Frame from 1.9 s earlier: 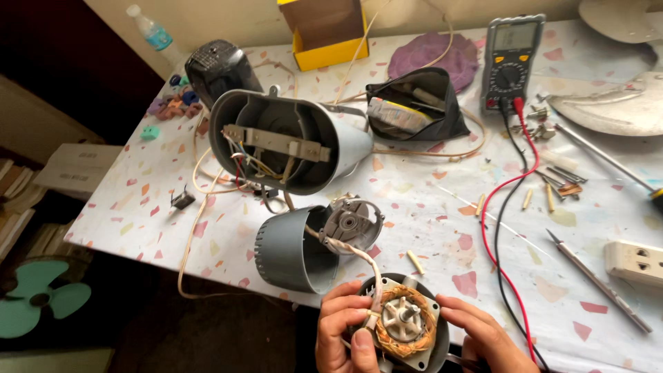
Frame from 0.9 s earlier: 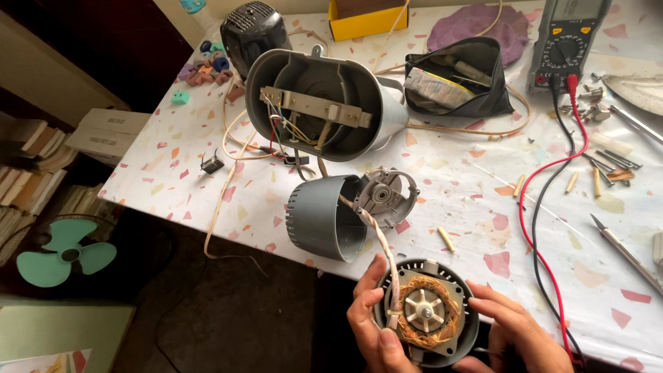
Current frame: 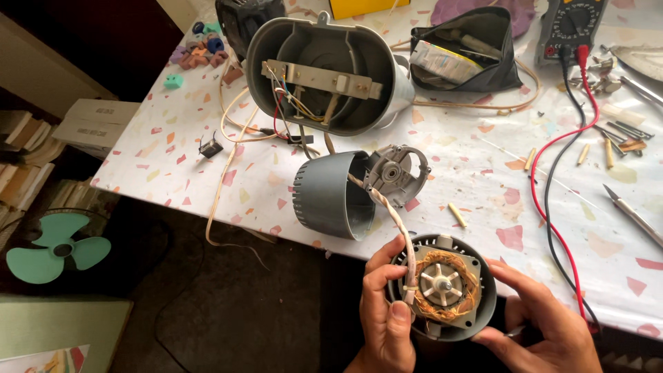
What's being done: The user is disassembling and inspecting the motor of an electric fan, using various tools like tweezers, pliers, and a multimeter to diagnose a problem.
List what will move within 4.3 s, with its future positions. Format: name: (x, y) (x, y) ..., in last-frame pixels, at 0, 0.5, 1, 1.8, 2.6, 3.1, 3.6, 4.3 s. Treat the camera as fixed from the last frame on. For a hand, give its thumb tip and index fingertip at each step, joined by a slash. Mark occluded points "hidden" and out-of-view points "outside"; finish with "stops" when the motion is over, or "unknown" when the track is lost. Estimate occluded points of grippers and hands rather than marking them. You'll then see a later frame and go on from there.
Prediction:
fan motor with copper windings in grey housing: (442, 287) (439, 283) (445, 285) (455, 282) (461, 277) (461, 275) (459, 274) (447, 271)
metal tweezers: hidden hidden hidden hidden hidden hidden (609, 320) (551, 314)
left hand: (398, 306)/(406, 274) (399, 307)/(401, 302) (420, 310)/(421, 309) (443, 322)/(431, 313) (447, 313)/(441, 307) (450, 300)/(442, 292) (450, 299)/(442, 290) (444, 298)/(435, 290)
right hand: (475, 335)/(491, 264) (481, 325)/(494, 256) (482, 327)/(496, 258) (475, 326)/(497, 252) (486, 320)/(507, 249) (535, 313)/(533, 264) (622, 343)/(604, 312) (509, 299)/(533, 299)

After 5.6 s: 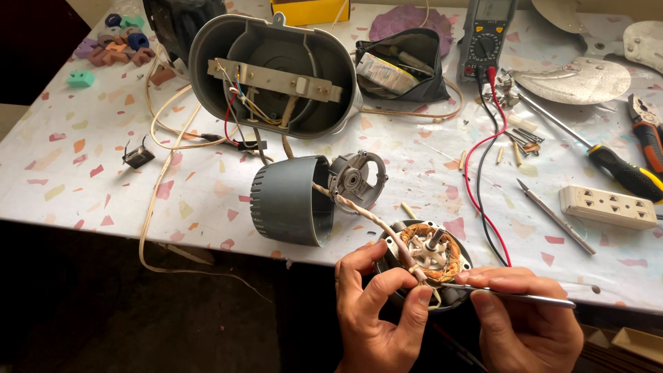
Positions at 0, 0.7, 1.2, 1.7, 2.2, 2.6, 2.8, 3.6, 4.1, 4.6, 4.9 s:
metal tweezers: (508, 293) (509, 286) (512, 290) (511, 291) (520, 297) (527, 317) (524, 315) (518, 302) (518, 295) (518, 298) (517, 305)
right hand: (477, 292)/(496, 285) (480, 285)/(496, 278) (484, 288)/(499, 283) (477, 287)/(495, 282) (493, 293)/(513, 284) (494, 312)/(517, 303) (491, 310)/(513, 304) (493, 295)/(512, 284) (495, 293)/(512, 282) (496, 297)/(511, 287) (490, 304)/(509, 292)

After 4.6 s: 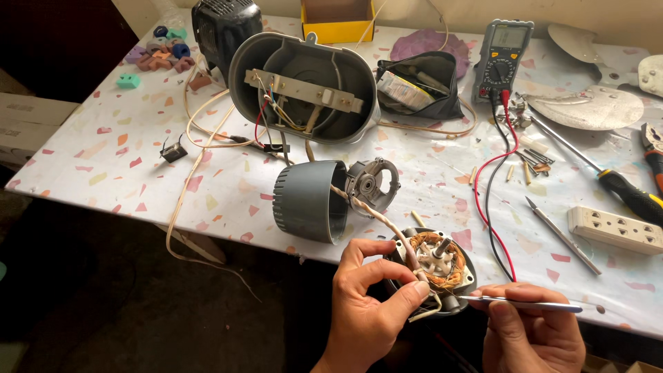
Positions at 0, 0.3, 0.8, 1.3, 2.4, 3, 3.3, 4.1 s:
metal tweezers: (519, 304) (518, 309) (518, 327) (517, 341) (522, 334) (516, 328) (502, 319) (506, 315)
right hand: (498, 301)/(513, 293) (492, 306)/(510, 297) (489, 317)/(505, 317) (484, 329)/(494, 323) (489, 323)/(501, 321) (485, 317)/(502, 320) (485, 313)/(504, 318) (505, 310)/(519, 306)

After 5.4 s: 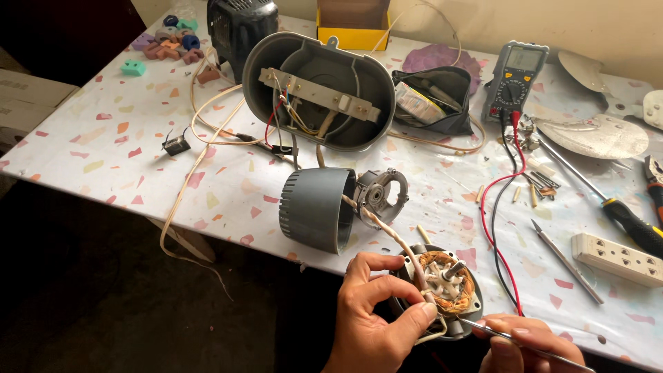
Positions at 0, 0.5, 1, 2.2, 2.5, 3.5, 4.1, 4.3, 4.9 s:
metal tweezers: (521, 343) (516, 337) (513, 332) (544, 336) (556, 340) (496, 339) (515, 334) (508, 331) (499, 332)
left hand: (430, 307)/(424, 307) (424, 307)/(418, 300) (426, 310)/(421, 303) (431, 309)/(424, 305) (435, 312)/(429, 308) (435, 320)/(431, 315) (434, 317)/(429, 313) (435, 318)/(426, 314) (456, 328)/(464, 314)

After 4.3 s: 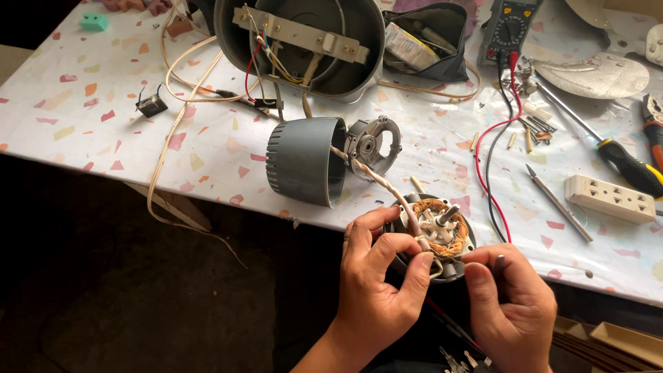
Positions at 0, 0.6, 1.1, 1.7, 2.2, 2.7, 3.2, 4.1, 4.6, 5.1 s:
fan motor with copper windings in grey housing: (434, 236) (435, 237) (435, 240) (434, 241) (432, 237) (425, 248) (431, 250) (453, 191) stops
metal tweezers: (498, 267) (489, 269) (488, 266) (498, 272) (484, 266) (493, 265) (514, 272) (510, 222) (508, 217) (506, 212)
left hand: (426, 258)/(417, 254) (447, 266)/(455, 251) (438, 263)/(448, 258) (439, 262)/(447, 258) (435, 261)/(441, 253) (434, 274)/(428, 245) (427, 293)/(428, 240) (466, 190)/(440, 146) (479, 221)/(439, 142) (465, 236)/(439, 153)
right hand: (476, 264)/(468, 263) (466, 260)/(462, 269) (468, 260)/(465, 265) (471, 268)/(470, 257) (465, 258)/(463, 262) (473, 264)/(467, 274) (493, 272)/(481, 271) (493, 217)/(484, 206) (486, 229)/(478, 215) (480, 204)/(477, 185)

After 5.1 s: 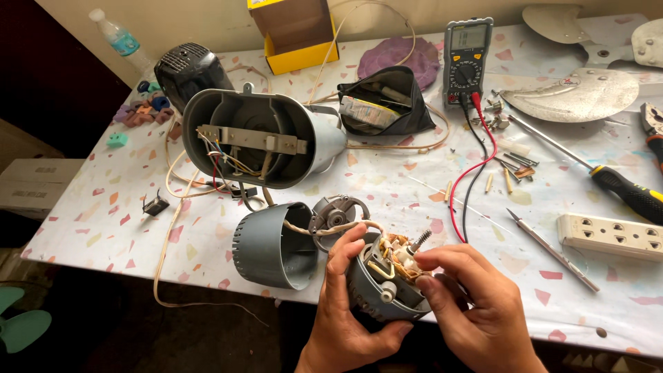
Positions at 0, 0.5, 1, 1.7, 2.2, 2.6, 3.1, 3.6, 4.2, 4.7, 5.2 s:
fan motor with copper windings in grey housing: (392, 276) (389, 279) (388, 279) (387, 280) (388, 281) (388, 282) (380, 286) (355, 303) (394, 269) (404, 275) (415, 277)
metal tweezers: (452, 288) (442, 279) (445, 277) (448, 279) (453, 277) (466, 271) (458, 276) (457, 279) (460, 278) (450, 299) (486, 258)
left hand: (407, 322)/(362, 244) (406, 329)/(360, 248) (406, 331)/(360, 250) (405, 332)/(356, 250) (404, 333)/(357, 252) (403, 337)/(356, 254) (386, 347)/(341, 262) (382, 355)/(334, 265) (417, 306)/(354, 230) (405, 259)/(398, 241) (406, 254)/(408, 251)
right hand: (426, 280)/(419, 261) (418, 270)/(413, 268) (423, 271)/(415, 269) (426, 271)/(418, 267) (428, 269)/(423, 264) (440, 265)/(433, 264) (432, 274)/(428, 266) (434, 276)/(433, 269) (443, 280)/(441, 257) (431, 301)/(424, 283) (495, 269)/(483, 255)

